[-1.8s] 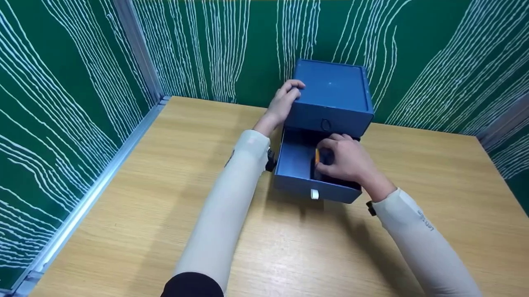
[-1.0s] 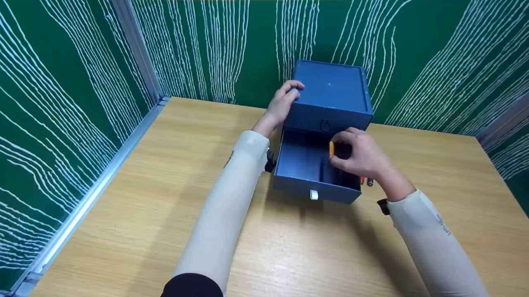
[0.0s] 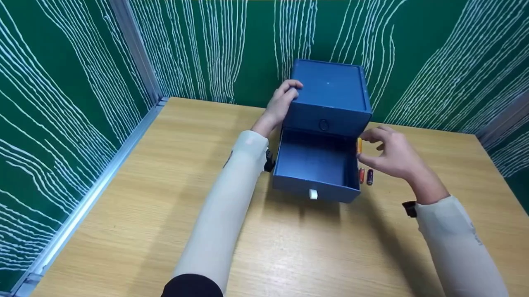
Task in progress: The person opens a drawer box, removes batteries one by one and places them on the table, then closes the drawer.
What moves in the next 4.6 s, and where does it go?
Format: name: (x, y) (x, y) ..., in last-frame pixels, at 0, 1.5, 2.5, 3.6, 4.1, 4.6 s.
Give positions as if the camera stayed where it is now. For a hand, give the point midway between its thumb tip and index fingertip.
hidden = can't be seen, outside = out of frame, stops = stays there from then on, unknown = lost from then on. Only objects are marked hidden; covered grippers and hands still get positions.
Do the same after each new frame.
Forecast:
yellow-orange battery: (360, 146) (360, 160) hidden hidden hidden hidden
right hand: (369, 145) (369, 160) (368, 165) (360, 169) stops

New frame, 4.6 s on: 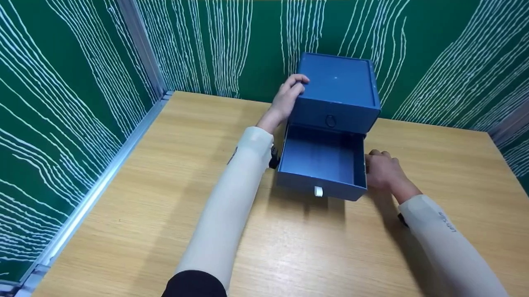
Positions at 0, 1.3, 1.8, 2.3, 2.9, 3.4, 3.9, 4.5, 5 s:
right hand: (365, 167) (375, 161) (380, 159) (383, 157) (386, 155) (385, 155) (382, 157) (369, 167) (359, 177)

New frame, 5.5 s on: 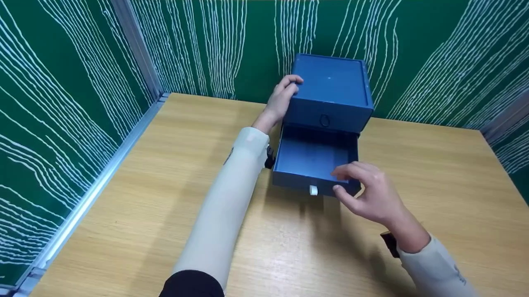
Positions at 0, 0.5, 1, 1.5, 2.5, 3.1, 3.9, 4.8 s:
right hand: (344, 180) (340, 185) (331, 193) (323, 195) (320, 196) (321, 194) (322, 189) (322, 181)

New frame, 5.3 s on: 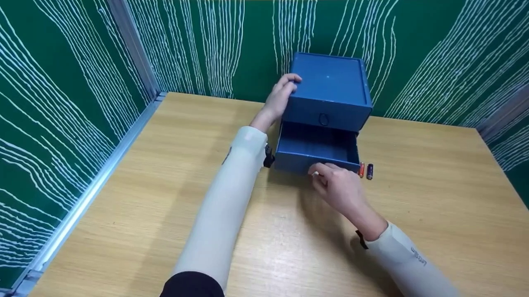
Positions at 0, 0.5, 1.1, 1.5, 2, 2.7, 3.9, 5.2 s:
blue drawer with white pull tab: (317, 151) (317, 149) (318, 146) (317, 144) (317, 142) (316, 138) stops
right hand: (323, 174) (324, 168) (326, 163) (326, 160) (325, 156) (325, 152) (326, 142) (327, 142)

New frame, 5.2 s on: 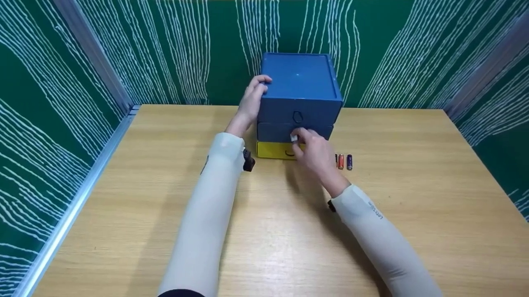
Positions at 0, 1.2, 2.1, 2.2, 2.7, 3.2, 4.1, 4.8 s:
right hand: (304, 138) (300, 158) stops

